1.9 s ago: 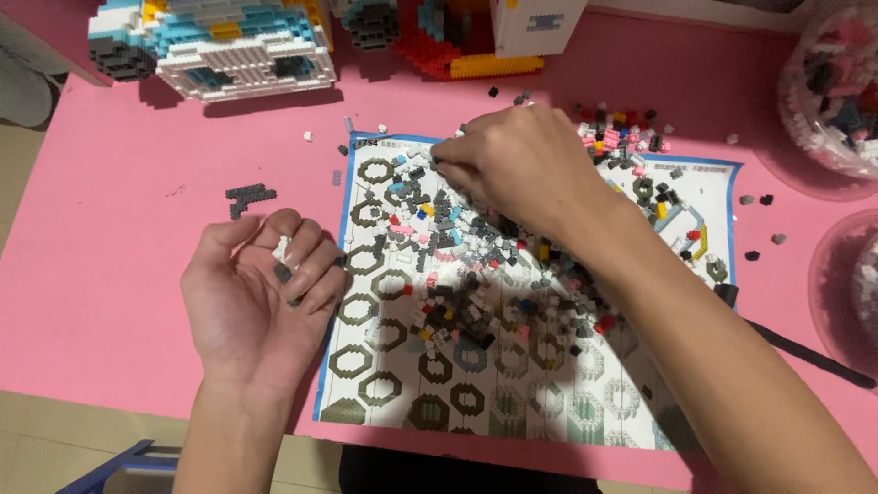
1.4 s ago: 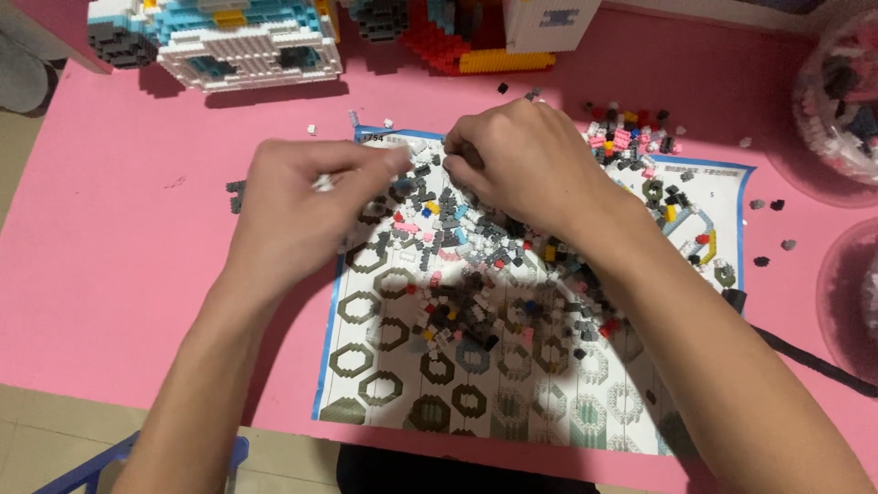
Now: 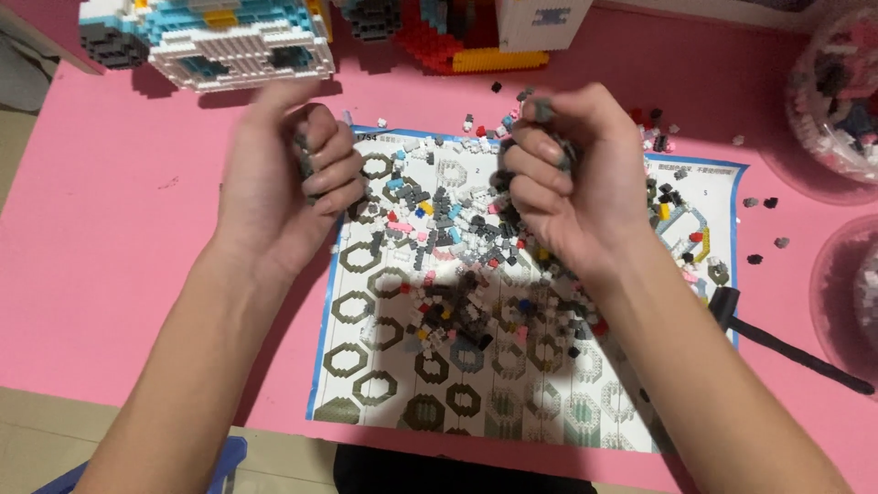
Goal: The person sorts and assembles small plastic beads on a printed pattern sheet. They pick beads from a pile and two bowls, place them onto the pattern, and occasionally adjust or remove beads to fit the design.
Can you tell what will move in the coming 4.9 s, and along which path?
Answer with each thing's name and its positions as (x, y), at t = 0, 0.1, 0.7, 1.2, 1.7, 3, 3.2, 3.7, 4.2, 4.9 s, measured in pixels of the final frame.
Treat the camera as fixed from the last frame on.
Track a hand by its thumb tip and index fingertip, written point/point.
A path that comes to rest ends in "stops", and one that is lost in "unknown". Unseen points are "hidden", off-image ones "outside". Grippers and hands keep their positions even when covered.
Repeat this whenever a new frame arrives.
handful of dark gray and blue bricks: (556, 148) (578, 155) (527, 158) (492, 160) (534, 144) hidden hidden hidden (455, 133) (472, 131)
handful of gray and white bricks: (306, 161) hidden hidden hidden (346, 173) hidden hidden hidden (256, 173) (275, 186)
left hand: (317, 82)/(299, 148) (339, 74)/(346, 140) (422, 193)/(411, 174) (415, 200)/(397, 199) (416, 163)/(392, 188) (380, 156)/(373, 180) (365, 192)/(366, 159) (364, 180)/(366, 173) (255, 120)/(267, 133) (353, 171)/(308, 207)
right hand: (549, 97)/(545, 117) (587, 88)/(571, 124) (427, 202)/(426, 186) (436, 179)/(449, 193) (513, 66)/(531, 131) (447, 125)/(445, 168) (394, 198)/(393, 170) (416, 102)/(411, 118) (422, 68)/(427, 112) (355, 120)/(378, 134)

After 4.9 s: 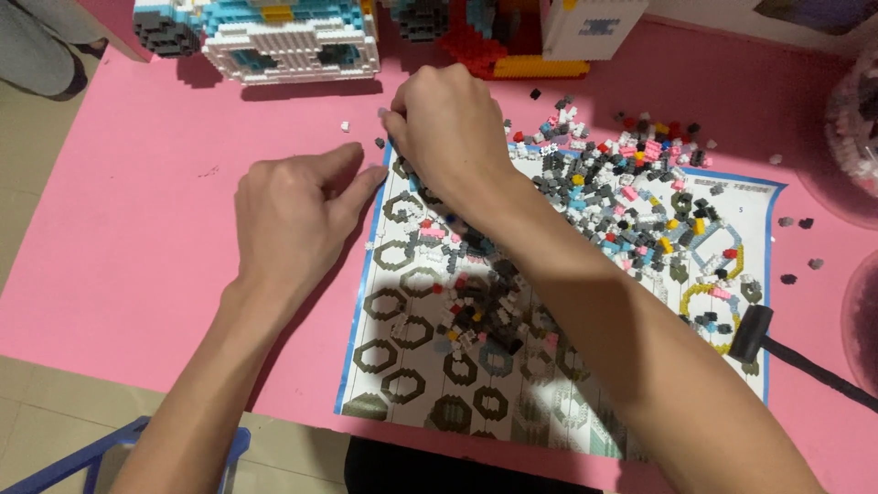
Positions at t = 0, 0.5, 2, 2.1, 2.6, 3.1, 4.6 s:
handful of dark gray and blue bricks: (507, 133) (521, 131) (674, 114) (688, 119) (635, 129) hidden (510, 206)
handful of gray and white bricks: (305, 178) (314, 186) (297, 149) (290, 167) hidden hidden (348, 239)
left hand: (380, 167)/(335, 201) (362, 159)/(365, 161) (293, 84)/(317, 80) (294, 111)/(304, 107) (405, 270)/(401, 246) (404, 271)/(406, 249) (345, 189)/(340, 216)
right hand: (383, 117)/(404, 132) (512, 58)/(496, 89) (654, 50)/(680, 98) (681, 19)/(698, 102) (562, 93)/(556, 135) (416, 254)/(414, 258) (452, 213)/(450, 219)

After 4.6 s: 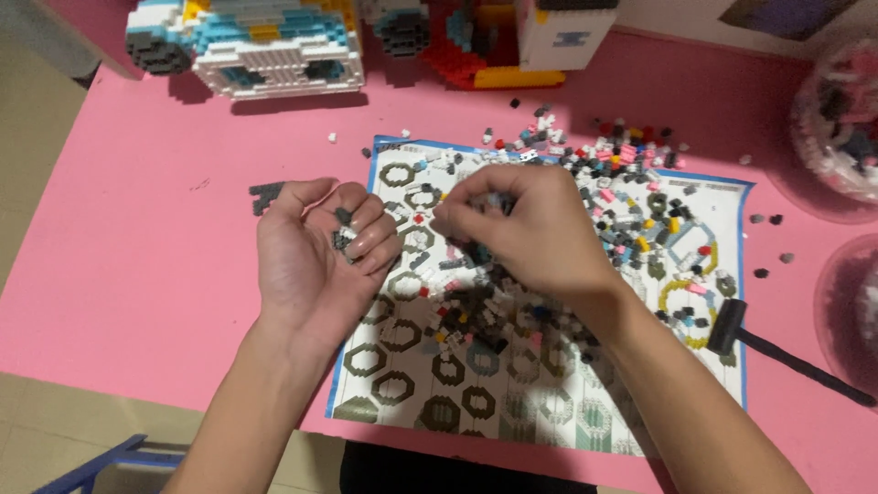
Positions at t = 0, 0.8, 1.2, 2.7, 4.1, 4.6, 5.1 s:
handful of dark gray and blue bricks: (499, 202) outside outside hidden hidden hidden hidden
handful of gray and white bricks: (344, 236) (778, 156) outside hidden hidden hidden hidden
left hand: (341, 188)/(337, 214) (754, 101)/(733, 152) outside outside (487, 80)/(490, 77) (531, 110)/(536, 99) (537, 118)/(537, 110)
right hand: (444, 210)/(442, 216) outside outside outside (738, 165)/(736, 151) (660, 169)/(667, 166) (666, 176)/(685, 165)

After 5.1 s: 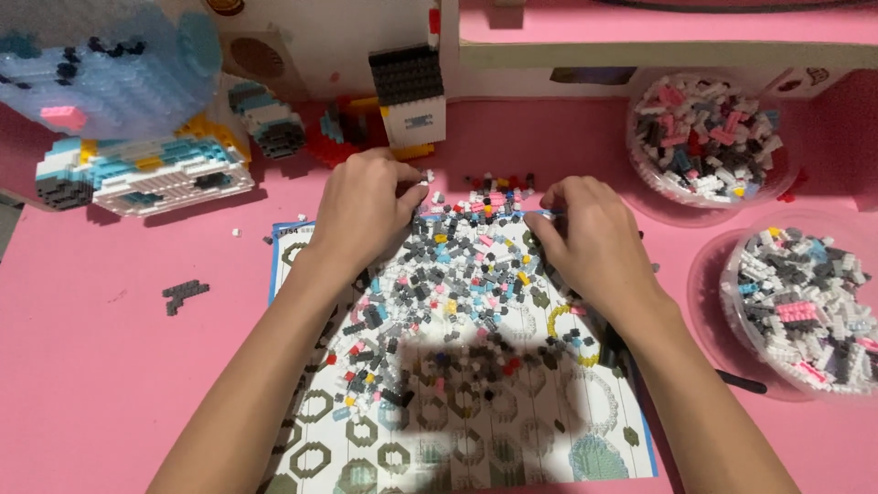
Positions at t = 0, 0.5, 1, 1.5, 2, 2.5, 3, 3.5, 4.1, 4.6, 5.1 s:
handful of white and pink bricks: hidden hidden hidden (595, 183) (545, 173) (499, 164) (516, 165) (535, 166) hidden hidden (533, 176)
left hand: (417, 192)/(418, 184) (422, 191)/(421, 186) (419, 193)/(423, 191) (421, 192)/(421, 189) (369, 168)/(375, 188) (394, 200)/(397, 199) (427, 211)/(427, 208) (445, 196)/(434, 192) (440, 196)/(439, 195) (439, 203)/(438, 198) (407, 174)/(407, 156)
right hand: (534, 223)/(548, 210) (569, 186)/(575, 201) (546, 219)/(549, 217) (611, 154)/(595, 164) (442, 179)/(462, 175) (499, 128)/(497, 141) (461, 196)/(466, 187) (538, 139)/(536, 155) (474, 197)/(462, 186) (471, 197)/(464, 191) (541, 144)/(526, 153)

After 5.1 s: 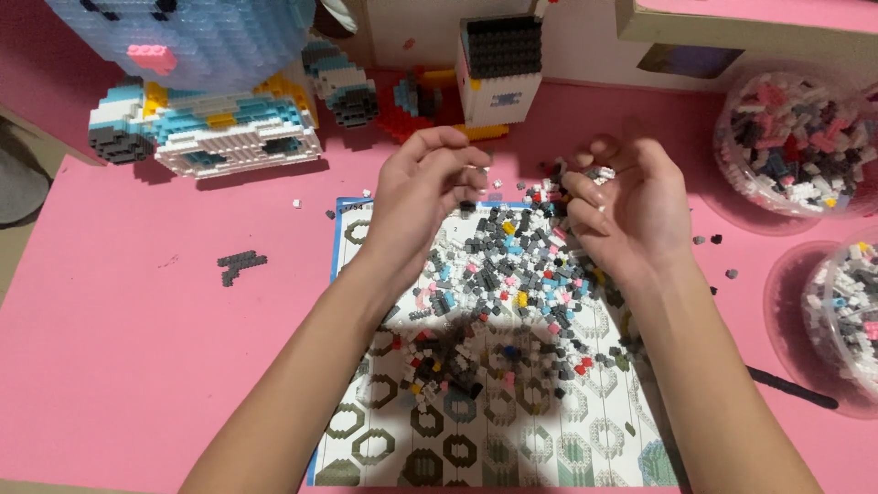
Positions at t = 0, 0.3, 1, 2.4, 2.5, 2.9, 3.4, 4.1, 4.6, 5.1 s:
handful of white and pink bricks: (599, 176) hidden hidden hidden hidden hidden hidden hidden (654, 172) hidden
small bunch of white, gray and pink bricks: hidden (485, 177) (499, 182) hidden hidden hidden hidden (435, 156) (406, 175) hidden
left hand: (466, 161)/(466, 142) (493, 182)/(498, 182) (498, 188)/(495, 182) (488, 216)/(496, 208) (488, 218)/(495, 210) (483, 224)/(489, 212) (487, 227)/(496, 221) (440, 141)/(447, 149) (418, 132)/(406, 172) (414, 131)/(421, 154)
right hand: (613, 142)/(594, 150) (570, 164)/(575, 169) (546, 178)/(543, 160) (586, 133)/(589, 181) (540, 155)/(538, 180) (532, 178)/(531, 174) (608, 143)/(600, 158) (543, 204)/(541, 198) (647, 127)/(640, 150) (568, 182)/(572, 169)

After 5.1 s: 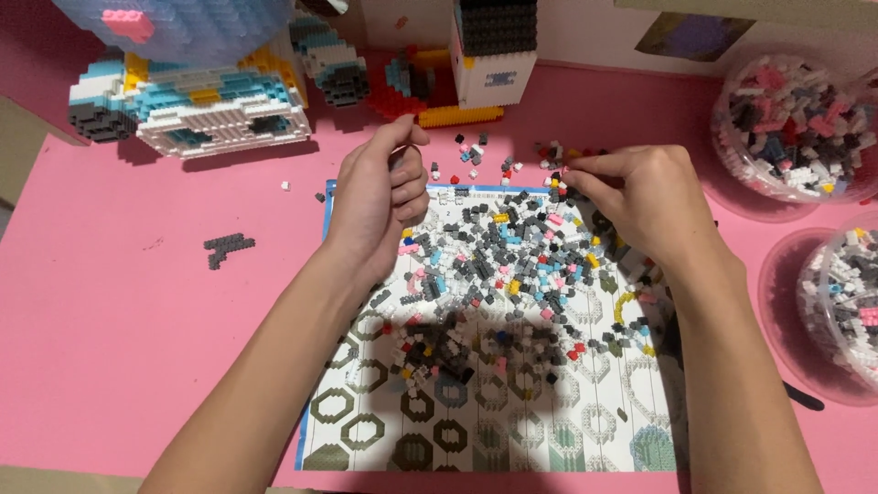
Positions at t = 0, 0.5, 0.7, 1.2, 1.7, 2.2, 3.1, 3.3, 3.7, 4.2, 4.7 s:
handful of white and pink bricks: hidden hidden hidden (634, 168) hidden hidden hidden (665, 238) (664, 223) (663, 205) (663, 187)
small bunch of white, gray and pink bricks: hidden hidden hidden hidden (481, 163) (418, 191) hidden hidden hidden hidden (401, 186)
left hand: (409, 122)/(416, 146) (418, 117)/(422, 146) (412, 107)/(418, 141) (466, 150)/(461, 157) (490, 164)/(486, 160) (476, 171)/(476, 169) (499, 170)/(494, 220) (524, 236)/(511, 247) (517, 232)/(490, 268) (545, 215)/(534, 230) (404, 167)/(405, 175)
right hand: (567, 176)/(570, 163) (573, 188)/(571, 174) (579, 177)/(583, 169) (653, 117)/(638, 146) (604, 129)/(599, 175) (621, 118)/(583, 159) (580, 292)/(580, 283) (662, 244)/(652, 248) (625, 206)/(631, 249) (558, 224)/(553, 215) (675, 131)/(666, 165)

